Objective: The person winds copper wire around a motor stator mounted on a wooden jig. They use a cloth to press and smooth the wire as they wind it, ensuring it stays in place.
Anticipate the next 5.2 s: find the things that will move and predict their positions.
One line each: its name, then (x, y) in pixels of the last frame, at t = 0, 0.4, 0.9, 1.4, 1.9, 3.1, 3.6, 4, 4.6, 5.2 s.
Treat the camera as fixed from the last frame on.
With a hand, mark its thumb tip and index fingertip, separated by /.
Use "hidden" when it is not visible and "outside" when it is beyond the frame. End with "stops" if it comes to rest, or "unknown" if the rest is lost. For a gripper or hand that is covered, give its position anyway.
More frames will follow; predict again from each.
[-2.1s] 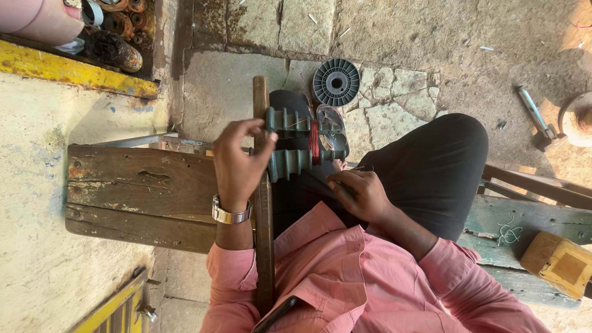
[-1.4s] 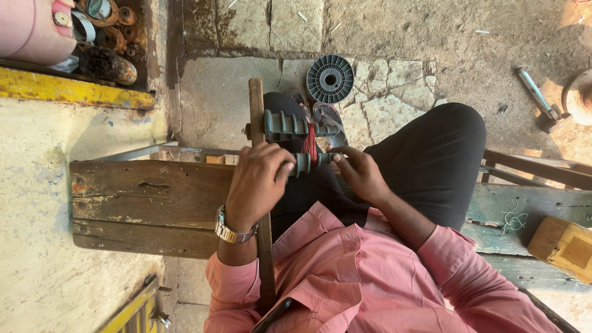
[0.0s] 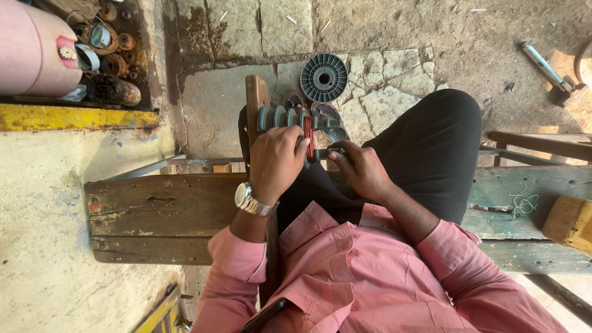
wooden winding jig with green stepped formers: (270, 137) (270, 136) (274, 134) (273, 134) (274, 136) (278, 133) (275, 137) (273, 161) (276, 171) (275, 170)
copper wire coil: (309, 139) (311, 138) (312, 137) (315, 137) (320, 132) (322, 134) (319, 139) (316, 141) (317, 144) (318, 147)
small dark cloth: (337, 152) (338, 153) hidden hidden hidden (347, 159) (345, 162) stops
left hand: (310, 138)/(300, 138) (312, 138)/(303, 140) (315, 138)/(307, 136) (317, 137)/(308, 134) (322, 144)/(319, 142) (325, 144)/(314, 144) (321, 179)/(312, 163) (306, 181)/(308, 171) (310, 132)/(319, 127) (320, 140)/(324, 128)
right hand: (331, 156)/(334, 152) (333, 156)/(333, 150) (332, 177)/(323, 168) (325, 191)/(315, 180) (330, 158)/(326, 155) stops

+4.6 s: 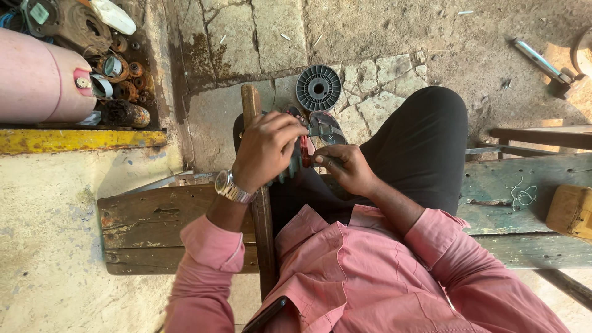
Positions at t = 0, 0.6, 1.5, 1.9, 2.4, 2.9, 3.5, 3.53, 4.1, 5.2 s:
wooden winding jig with green stepped formers: (267, 176) (267, 175) (266, 174) (261, 164) (260, 162) (261, 155) (259, 163) (260, 162) (261, 163) (266, 137)
copper wire coil: (304, 148) (306, 152) (306, 145) (306, 142) (306, 137) (306, 150) (305, 137) (305, 137) (307, 139) (312, 137)
left hand: (296, 137)/(304, 132) (308, 144)/(311, 133) (310, 147)/(307, 139) (310, 145)/(306, 128) (318, 143)/(303, 109) (298, 152)/(308, 134) (308, 145)/(293, 97) (308, 145)/(292, 98) (319, 149)/(308, 119) (308, 157)/(316, 151)
right hand: (319, 160)/(315, 161) (319, 161)/(315, 161) (319, 163)/(315, 161) (320, 163)/(316, 162) (321, 164)/(316, 162) (320, 164)/(316, 164) (319, 164)/(316, 161) (320, 164)/(316, 161) (323, 169)/(319, 167) (326, 171)/(321, 170)

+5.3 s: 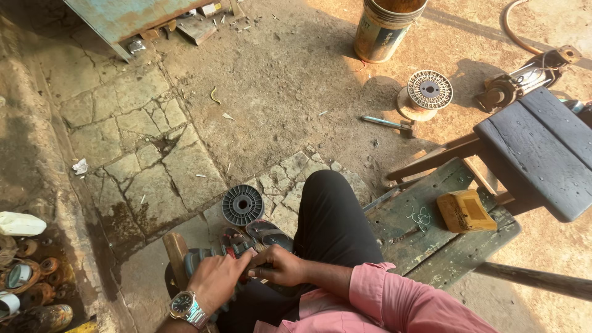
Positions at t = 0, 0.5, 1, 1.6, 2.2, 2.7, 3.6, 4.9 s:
wooden winding jig with green stepped formers: (186, 270) (186, 270) (189, 272) (190, 315) (189, 294) (186, 297) (183, 295) (197, 316)
copper wire coil: (231, 252) (245, 268) (244, 270) (237, 268) (231, 265) (228, 262) (223, 264) (227, 268)
left hand: (231, 270)/(246, 252) (228, 274)/(236, 266) (233, 268)/(242, 261) (235, 268)/(236, 269) (224, 269)/(221, 242) (224, 270)/(206, 241) (223, 276)/(209, 284) (223, 267)/(221, 263)

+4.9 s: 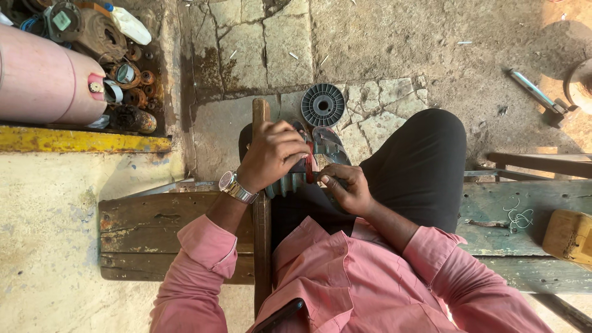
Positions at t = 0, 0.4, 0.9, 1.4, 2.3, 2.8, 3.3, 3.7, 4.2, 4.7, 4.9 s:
wooden winding jig with green stepped formers: (269, 188) (271, 187) (272, 187) (274, 187) (272, 186) (266, 164) (263, 165) stops
copper wire coil: (310, 162) (312, 175) (312, 166) (312, 165) (310, 172) (309, 162) (310, 160) (310, 157) (309, 160) (310, 156) (310, 153)
left hand: (307, 159)/(306, 155) (327, 157)/(327, 160) (311, 156)/(317, 156) (308, 164)/(309, 162) (307, 157)/(320, 156) (299, 163)/(294, 161) (304, 165)/(296, 169) (309, 169)/(300, 165) (306, 163)/(300, 157) (309, 155)/(307, 158) (313, 154)/(312, 155)

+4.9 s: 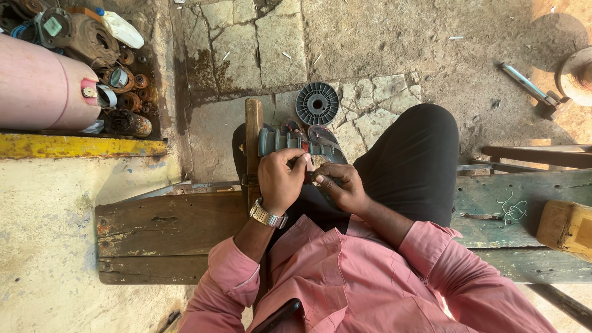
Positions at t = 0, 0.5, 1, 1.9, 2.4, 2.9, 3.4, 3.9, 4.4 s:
wooden winding jig with green stepped formers: (257, 166) (260, 172) (259, 169) (262, 169) (260, 168) (261, 166) (268, 184) stops
copper wire coil: (305, 151) (307, 148) (305, 153) (305, 160) (307, 175) (307, 168) (306, 161) (307, 163) (306, 168)
left hand: (308, 152)/(307, 153) (316, 163)/(311, 154) (307, 165)/(304, 158) (302, 164)/(296, 157) (313, 155)/(310, 150) (325, 156)/(326, 155) (294, 148)/(305, 145) (308, 162)/(313, 160) (301, 164)/(309, 159)

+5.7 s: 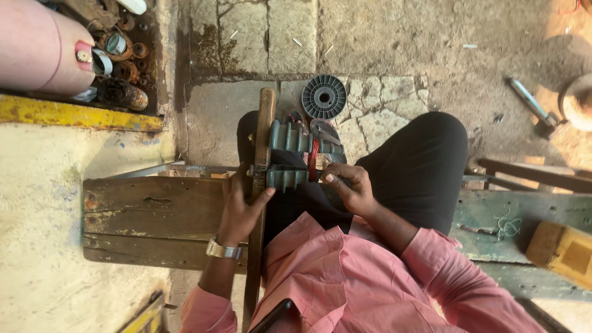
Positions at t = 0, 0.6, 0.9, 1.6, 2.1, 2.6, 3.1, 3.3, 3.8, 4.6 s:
wooden winding jig with green stepped formers: (271, 176) (266, 180) (250, 166) (281, 185) (295, 179) (275, 188) (294, 180) (292, 176) (283, 179) (288, 180)
copper wire coil: (314, 159) (318, 159) (313, 135) (358, 162) (362, 175) (368, 161) (368, 160) (358, 158) stops
small dark cloth: (340, 182) (333, 194) (338, 192) (318, 233) hidden hidden hidden hidden (362, 170) (404, 166)
left hand: (270, 193)/(243, 171) (262, 207)/(265, 185) (238, 191)/(253, 177) (252, 200)/(268, 156) (275, 176)/(298, 159) (228, 191)/(279, 147) (274, 146)/(299, 148) (271, 150)/(291, 148) (263, 153)/(291, 151) (267, 151)/(292, 153)
right hand: (328, 177)/(325, 181) (336, 201)/(331, 200) (336, 201)/(333, 197) (321, 241)/(310, 229) (404, 149)/(387, 148) (356, 147)/(334, 153) (341, 185)/(338, 178) (335, 191)/(334, 179) (360, 166)/(354, 159) (417, 158)/(408, 150)

